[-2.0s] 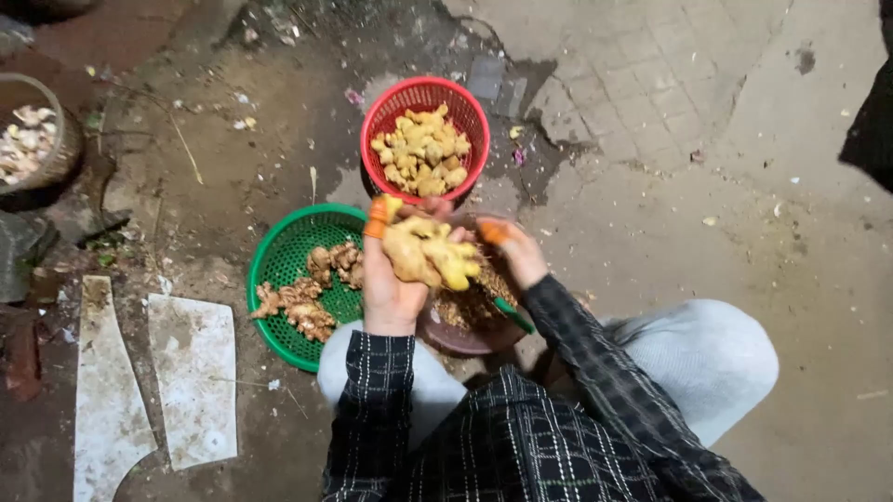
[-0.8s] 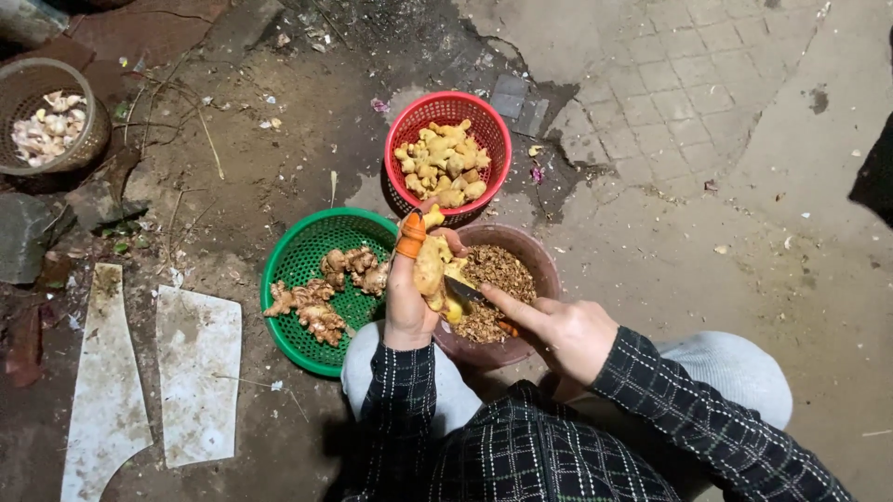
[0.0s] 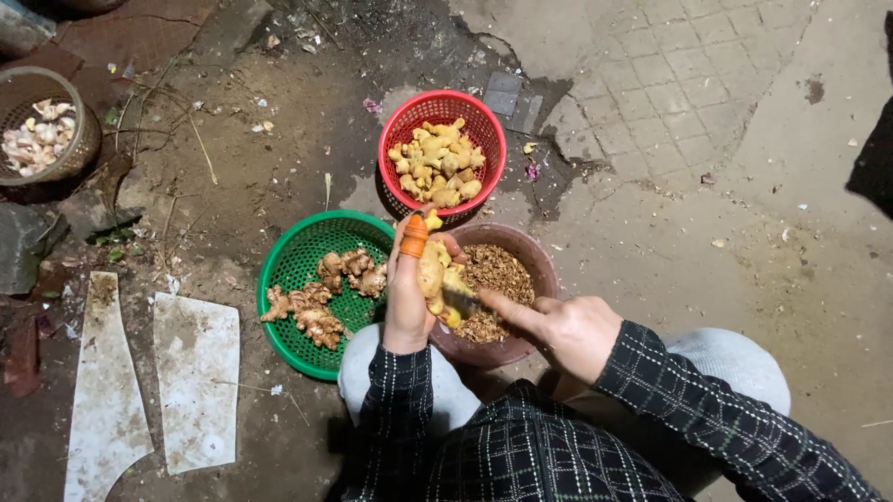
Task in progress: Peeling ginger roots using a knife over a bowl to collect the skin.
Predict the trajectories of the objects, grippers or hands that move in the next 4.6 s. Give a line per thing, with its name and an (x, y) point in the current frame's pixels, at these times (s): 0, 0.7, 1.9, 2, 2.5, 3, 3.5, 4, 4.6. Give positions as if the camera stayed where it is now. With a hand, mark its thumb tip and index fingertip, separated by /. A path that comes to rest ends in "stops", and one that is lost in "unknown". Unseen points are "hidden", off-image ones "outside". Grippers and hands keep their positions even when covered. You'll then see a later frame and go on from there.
large knobby ginger root: (438, 273) (440, 275) (456, 281) (454, 282) (454, 280) (451, 285) (457, 278) (448, 278) (457, 278)
knife with green handle: (476, 300) (485, 299) (505, 330) (501, 301) (492, 303) (492, 305) (492, 308) stops
left hand: (412, 234)/(430, 202) (412, 236)/(432, 209) (432, 240)/(449, 216) (432, 236)/(449, 214) (433, 236)/(446, 219) (437, 235)/(453, 208) (442, 237)/(456, 209) (423, 228)/(459, 214) (435, 231)/(461, 219)
right hand: (534, 319)/(485, 287) (546, 312)/(493, 282) (552, 338)/(501, 312) (561, 317)/(502, 284) (554, 312)/(495, 287) (547, 372)/(490, 359) (550, 315)/(493, 291) (564, 319)/(501, 294) (548, 313)/(492, 295)

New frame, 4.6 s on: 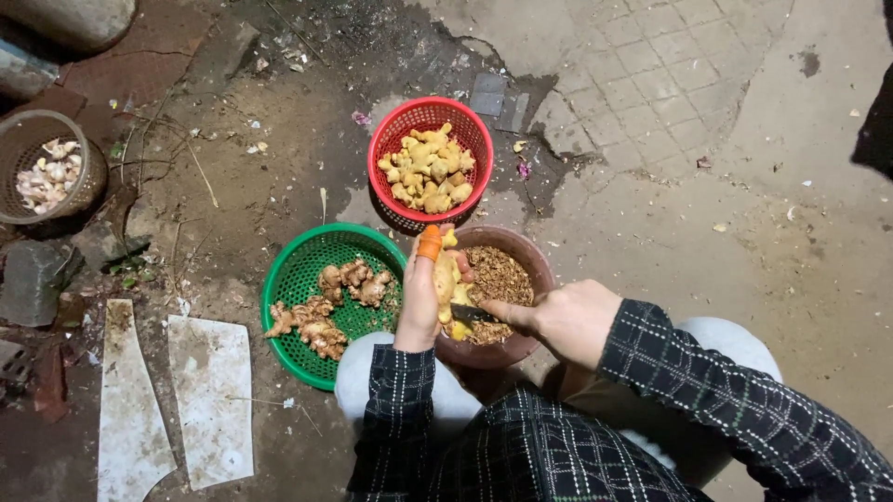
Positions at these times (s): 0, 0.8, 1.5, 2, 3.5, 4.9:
left hand: (426, 238)/(452, 224) (423, 237)/(454, 225) (444, 243)/(464, 229) (414, 241)/(427, 209) (422, 242)/(432, 211) (422, 242)/(433, 212)
right hand: (542, 313)/(485, 298) (554, 307)/(492, 287) (554, 316)/(494, 303) (536, 317)/(482, 291) (555, 356)/(489, 349) (547, 315)/(482, 289)

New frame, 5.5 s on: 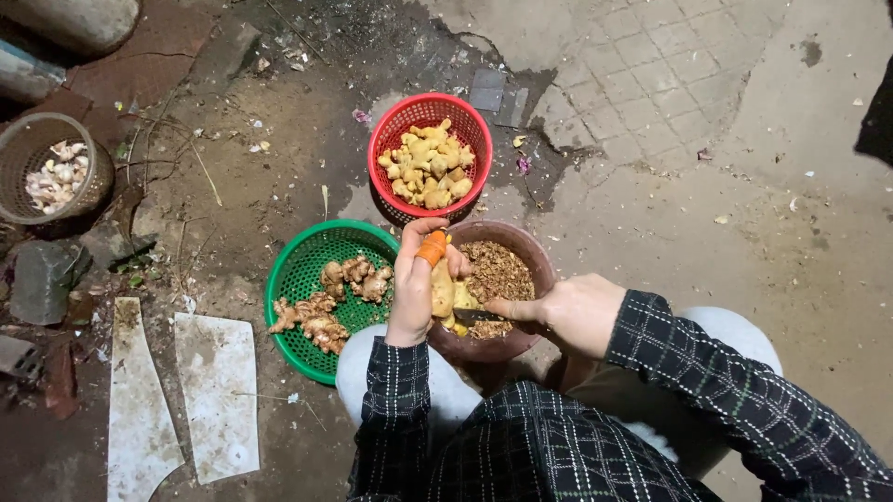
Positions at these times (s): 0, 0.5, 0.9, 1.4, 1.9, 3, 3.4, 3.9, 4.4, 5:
large knobby ginger root: (448, 293) (437, 286) (439, 286) (454, 294) (465, 260) (445, 230) (446, 233) (448, 236) (464, 245) (462, 249)
knife with green handle: (490, 317) (491, 307) (495, 319) (503, 292) (510, 267) (503, 251) (497, 253) (504, 268) (528, 236) (523, 232)
left hand: (432, 244)/(444, 219) (413, 231)/(425, 213) (414, 228)/(425, 212) (439, 242)/(456, 219) (406, 216)/(436, 214) (439, 252)/(415, 211) (455, 258)/(424, 218) (448, 254)/(423, 219) (389, 249)/(437, 219) (378, 271)/(435, 206)
right hand: (549, 315)/(489, 303) (554, 316)/(489, 290) (563, 321)/(492, 303) (575, 358)/(497, 336) (479, 293)/(496, 249) (525, 292)/(511, 248) (522, 293)/(503, 248) (525, 304)/(505, 257) (523, 253)/(515, 216) (524, 267)/(521, 215)

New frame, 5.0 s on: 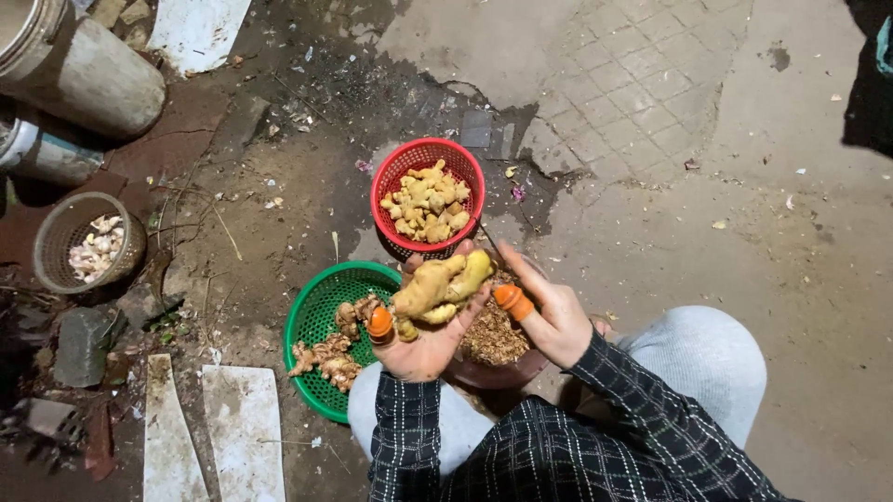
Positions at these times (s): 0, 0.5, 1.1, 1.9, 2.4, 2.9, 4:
large knobby ginger root: (440, 287) (416, 277) (420, 282) (426, 278) (431, 275) stops
knife with green handle: (504, 262) (483, 317) (487, 312) (464, 298) (496, 304) (491, 300) (498, 309)
left hand: (364, 316)/(411, 250) (389, 323)/(378, 258) (403, 331)/(382, 268) (441, 322)/(406, 264) (428, 318)/(406, 258) (433, 301)/(402, 256) (450, 298)/(405, 253)
right hand: (507, 295)/(500, 247) (499, 348)/(473, 300) (503, 338)/(477, 293) (489, 341)/(469, 296) (509, 317)/(487, 280) (503, 321)/(485, 280) (505, 329)/(484, 285)

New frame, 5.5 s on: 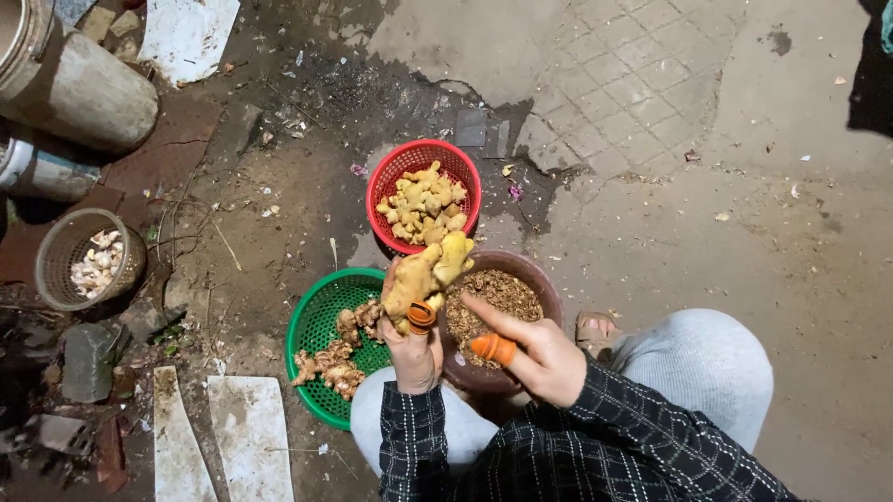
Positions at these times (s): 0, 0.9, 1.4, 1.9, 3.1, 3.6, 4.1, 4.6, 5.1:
large knobby ginger root: (426, 276) (425, 283) (428, 274) (413, 260) (419, 248) (403, 246) (425, 249) (433, 246) (424, 246)
knife with green handle: hidden (488, 309) (505, 328) (534, 307) (486, 271) (545, 253) (493, 270) (519, 264) (502, 262)
left hand: (428, 303)/(390, 262) (436, 312)/(390, 267) (452, 300)/(400, 269) (411, 290)/(385, 244) (437, 289)/(392, 241) (413, 286)/(369, 239) (445, 286)/(398, 240) (444, 285)/(406, 238) (434, 288)/(395, 242)
right hand: (482, 343)/(461, 293) (508, 319)/(477, 287) (518, 298)/(481, 296) (551, 280)/(504, 277) (503, 288)/(468, 257) (540, 243)/(503, 198) (512, 278)/(472, 261) (531, 260)/(488, 244) (519, 267)/(477, 251)

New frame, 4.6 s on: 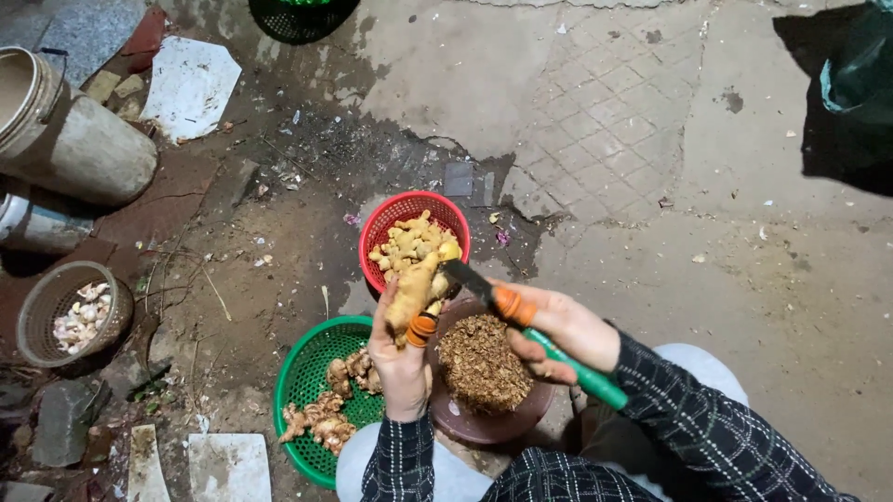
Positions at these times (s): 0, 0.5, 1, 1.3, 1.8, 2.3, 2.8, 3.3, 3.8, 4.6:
large knobby ginger root: (420, 289) (411, 289) (416, 287) (420, 286) (426, 287) (426, 290) (417, 290) (426, 304) (425, 306) (420, 309)
knife with green handle: (500, 303) (484, 300) (483, 301) (483, 304) (483, 311) (501, 331) (471, 315) (477, 317) (475, 323) (478, 339)
left hand: (431, 325)/(395, 282) (422, 328)/(384, 286) (434, 325)/(394, 287) (432, 317)/(389, 286) (438, 314)/(395, 279) (457, 313)/(403, 283) (411, 319)/(385, 278) (432, 328)/(411, 285) (436, 325)/(419, 285) (398, 300)/(403, 285)
right hand: (510, 298)/(471, 286) (499, 304)/(461, 291) (495, 313)/(464, 286) (495, 311)/(465, 288) (491, 311)/(463, 296) (509, 313)/(460, 301) (509, 355)/(479, 304) (532, 329)/(477, 301) (515, 348)/(476, 307) (505, 363)/(480, 325)

